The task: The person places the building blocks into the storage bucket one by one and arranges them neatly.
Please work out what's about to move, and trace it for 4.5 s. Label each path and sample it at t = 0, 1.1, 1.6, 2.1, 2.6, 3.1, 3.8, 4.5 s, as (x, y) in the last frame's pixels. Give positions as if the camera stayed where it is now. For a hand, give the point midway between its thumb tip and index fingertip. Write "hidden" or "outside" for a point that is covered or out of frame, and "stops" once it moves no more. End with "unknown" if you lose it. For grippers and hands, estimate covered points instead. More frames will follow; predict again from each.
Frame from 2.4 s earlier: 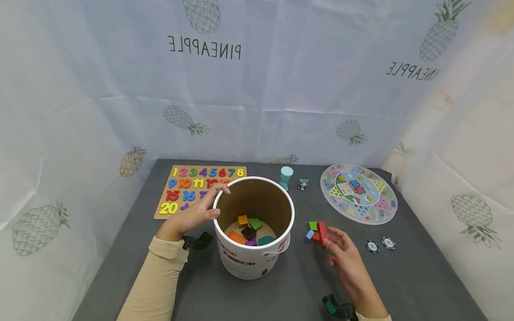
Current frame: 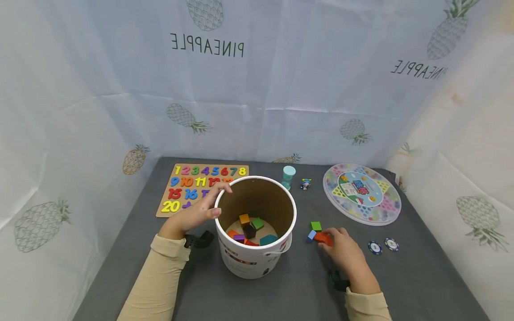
orange block: (323, 238) (303, 202) (265, 209) (254, 237) stops
green cube block: (316, 226) (316, 226) (316, 226) (316, 226) (316, 226) (322, 228) (293, 232) (256, 238)
right hand: (323, 240) (296, 202) (257, 207) (298, 207) (315, 229) (319, 227) unknown

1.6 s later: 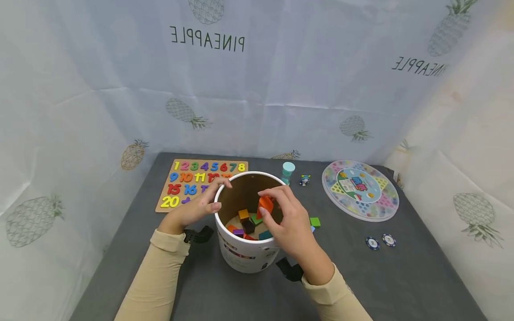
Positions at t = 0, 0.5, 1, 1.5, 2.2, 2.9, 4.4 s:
orange block: (266, 205) (255, 233) stops
green cube block: (315, 223) (315, 223) (315, 223) (322, 224) (295, 229) (258, 234) (258, 234)
small light blue block: (312, 229) (312, 229) (312, 229) (312, 229) hidden hidden (308, 200)
right hand: (258, 204) (298, 204) (314, 225) (318, 224) unknown

